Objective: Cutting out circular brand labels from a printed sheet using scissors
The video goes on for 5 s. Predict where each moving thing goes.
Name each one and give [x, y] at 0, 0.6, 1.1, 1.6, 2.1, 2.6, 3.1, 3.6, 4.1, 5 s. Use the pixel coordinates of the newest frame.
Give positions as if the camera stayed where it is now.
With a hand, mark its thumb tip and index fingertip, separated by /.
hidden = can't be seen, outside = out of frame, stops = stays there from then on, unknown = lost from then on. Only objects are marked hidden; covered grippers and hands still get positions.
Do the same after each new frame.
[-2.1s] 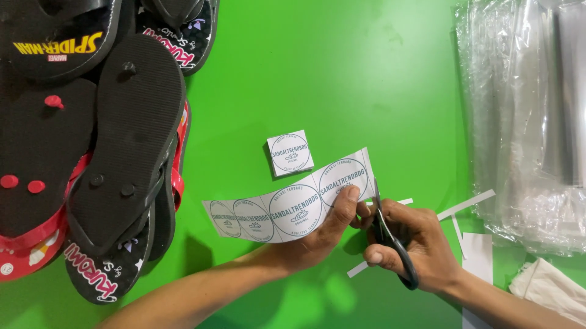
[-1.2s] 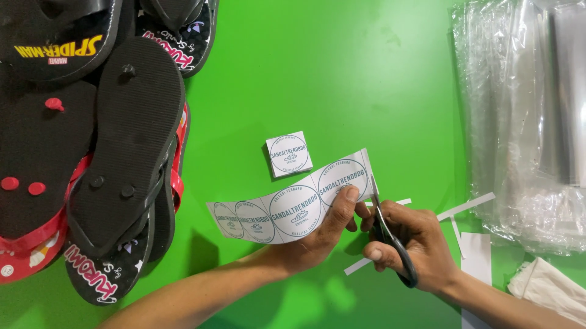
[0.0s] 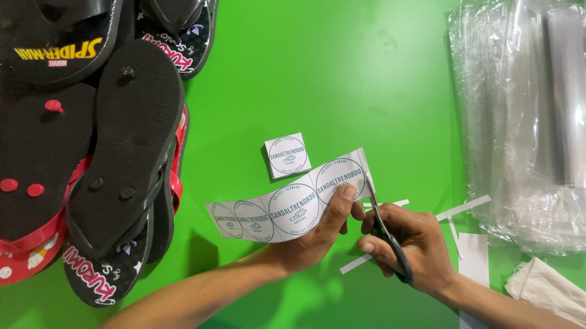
black-handled scissors: [381, 225] [380, 224] [385, 224] [385, 224] [384, 224] [388, 223] [386, 223] [386, 222] [388, 223] [404, 203]
strip of printed round labels: [291, 207] [292, 207] [298, 211] [299, 212] [298, 212] [302, 215] stops
left hand: [350, 192]/[359, 213] [351, 191]/[356, 213] [357, 199]/[357, 221] [358, 198]/[358, 222] [358, 197]/[357, 227] [364, 204]/[371, 216] [365, 203]/[370, 217] [364, 200]/[371, 215] [366, 205]/[362, 223] [372, 207]/[366, 226]
right hand: [362, 246]/[367, 242] [359, 243]/[366, 242] [364, 244]/[368, 238] [364, 240]/[374, 242] [363, 240]/[371, 239] [365, 240]/[373, 240] [365, 236]/[367, 236] [364, 237]/[365, 235] [364, 236]/[372, 237] [378, 215]/[379, 213]

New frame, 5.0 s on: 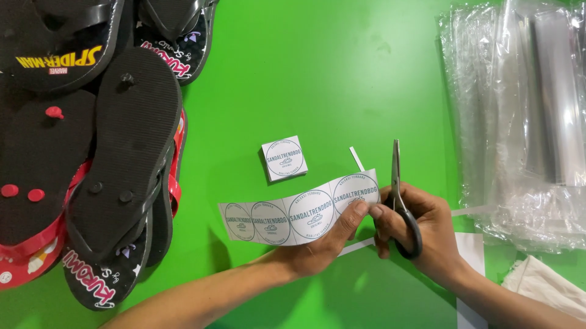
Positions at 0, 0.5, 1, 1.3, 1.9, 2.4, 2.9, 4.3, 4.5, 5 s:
black-handled scissors: [398, 203] [394, 215] [369, 238] [372, 237] [372, 235] [372, 237] [372, 238] [371, 234] stops
strip of printed round labels: [299, 216] [278, 193] [292, 203] [296, 203] [303, 207] stops
left hand: [366, 207]/[361, 226] [327, 177]/[320, 209] [336, 198]/[337, 215] [339, 202]/[346, 210] [344, 199]/[368, 187] [319, 164]/[341, 164] [335, 186]/[356, 190] [351, 203]/[355, 218] [351, 203]/[371, 198] [351, 203]/[374, 181]
right hand: [373, 215]/[374, 214] [375, 231]/[366, 216] [351, 260]/[349, 243] [353, 257]/[353, 239] [355, 262]/[364, 249] [358, 264]/[356, 252] [359, 264]/[355, 251] [355, 255]/[358, 247] stops

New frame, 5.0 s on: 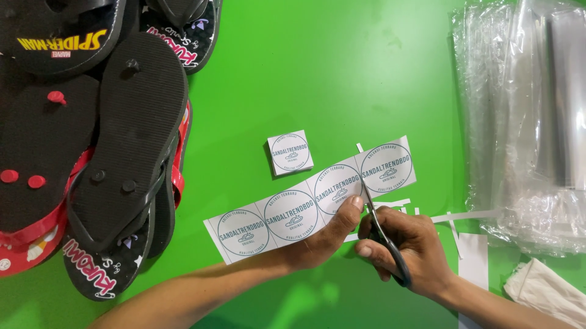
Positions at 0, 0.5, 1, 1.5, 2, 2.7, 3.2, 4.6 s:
black-handled scissors: [379, 229] [379, 229] [381, 230] [380, 229] [387, 226] [393, 224] [393, 224] [395, 207]
strip of printed round labels: [312, 202] [313, 203] [318, 213] [318, 212] [327, 201] [331, 214] [331, 215] [312, 207]
single square-cut brand label: hidden hidden hidden hidden hidden [411, 177] [412, 178] [390, 164]
left hand: [362, 200]/[384, 179] [357, 195]/[352, 226] [365, 202]/[392, 205] [362, 201]/[366, 225] [359, 206]/[359, 226] [365, 208]/[350, 235] [366, 208]/[353, 234] [364, 194]/[354, 223]
right hand: [360, 250]/[366, 248] [359, 249]/[369, 250] [362, 251]/[363, 240] [361, 248]/[365, 240] [362, 242]/[374, 244] [370, 239]/[377, 241] [371, 240]/[371, 234] [372, 220]/[366, 214]

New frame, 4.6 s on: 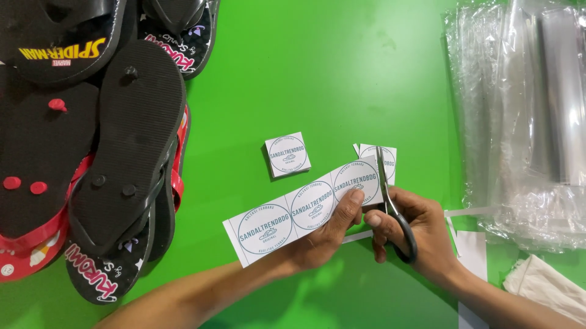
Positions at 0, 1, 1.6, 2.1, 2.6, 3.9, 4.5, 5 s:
black-handled scissors: [390, 206] [403, 215] [434, 194] [373, 232] [373, 233] [373, 235] [373, 233] [372, 229]
strip of printed round labels: [308, 207] [308, 180] [328, 189] [317, 182] [333, 193] stops
left hand: [358, 193]/[350, 223] [331, 177]/[338, 193] [350, 195]/[349, 205] [337, 186]/[342, 203] [358, 202]/[342, 215] [354, 199]/[342, 216] [352, 207]/[354, 205] [359, 206]/[357, 213]
right hand: [367, 219]/[362, 213] [373, 233]/[373, 210] [396, 199]/[406, 181] [354, 254]/[355, 235] [355, 255]/[357, 237] [356, 254]/[358, 240] [354, 252]/[365, 247] [353, 251]/[364, 248]

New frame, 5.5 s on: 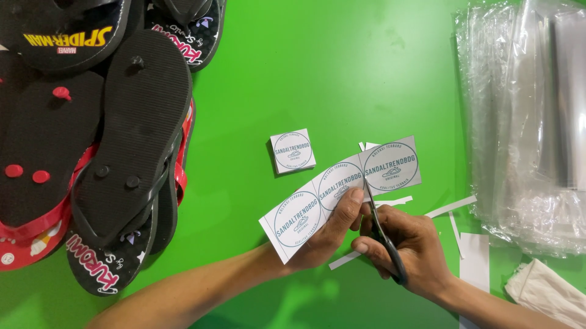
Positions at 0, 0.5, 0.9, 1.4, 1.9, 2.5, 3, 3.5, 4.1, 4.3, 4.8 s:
black-handled scissors: [379, 228] [380, 227] [386, 228] [386, 227] [386, 226] [387, 225] [388, 225] [388, 223] [388, 218] [385, 214] [397, 206]
strip of printed round labels: [341, 188] [342, 187] [348, 192] [349, 192] [348, 191] [343, 206] [333, 211] [333, 210] [335, 207] [336, 201] [333, 197]
single square-cut brand label: hidden hidden hidden hidden hidden [407, 179] [403, 176] [402, 175] [401, 173] [397, 169] [368, 155]
left hand: [360, 194]/[363, 213] [357, 193]/[354, 218] [367, 201]/[373, 206] [364, 199]/[364, 216] [362, 198]/[364, 217] [372, 205]/[390, 199] [372, 204]/[392, 200] [373, 204]/[380, 213] [370, 199]/[384, 203] [370, 194]/[387, 201] [371, 192]/[390, 205]
right hand: [358, 248]/[369, 248] [359, 247]/[370, 248] [364, 246]/[372, 244] [364, 243]/[375, 245] [362, 244]/[372, 242] [367, 243]/[373, 239] [366, 241]/[372, 240] [366, 241]/[368, 238] [366, 234]/[375, 239] [365, 229]/[378, 236] [373, 221]/[371, 209]

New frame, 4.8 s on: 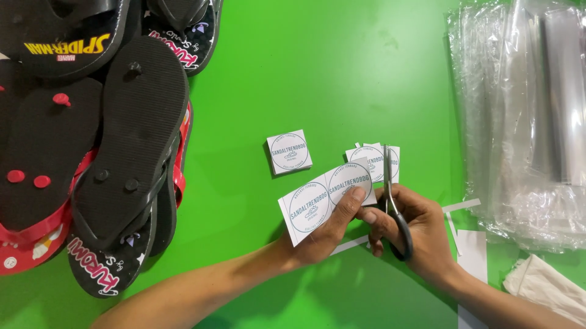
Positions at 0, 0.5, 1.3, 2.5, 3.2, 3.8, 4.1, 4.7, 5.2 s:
black-handled scissors: [391, 204] [427, 181] [375, 230] stops
strip of printed round labels: [328, 196] [358, 177] [359, 175] [360, 178] [359, 175] [359, 175] [358, 172] [362, 179] [361, 178]
left hand: [364, 190]/[384, 203] [345, 189]/[348, 215] [351, 195]/[355, 204] [353, 197]/[358, 209] [353, 195]/[354, 206] [353, 196]/[353, 209] [353, 196]/[358, 205] [353, 196]/[363, 202] [353, 195]/[363, 203]
right hand: [368, 220]/[366, 208] [399, 189]/[398, 195] [356, 250]/[358, 233] [359, 248]/[359, 236] [359, 247]/[366, 245] stops

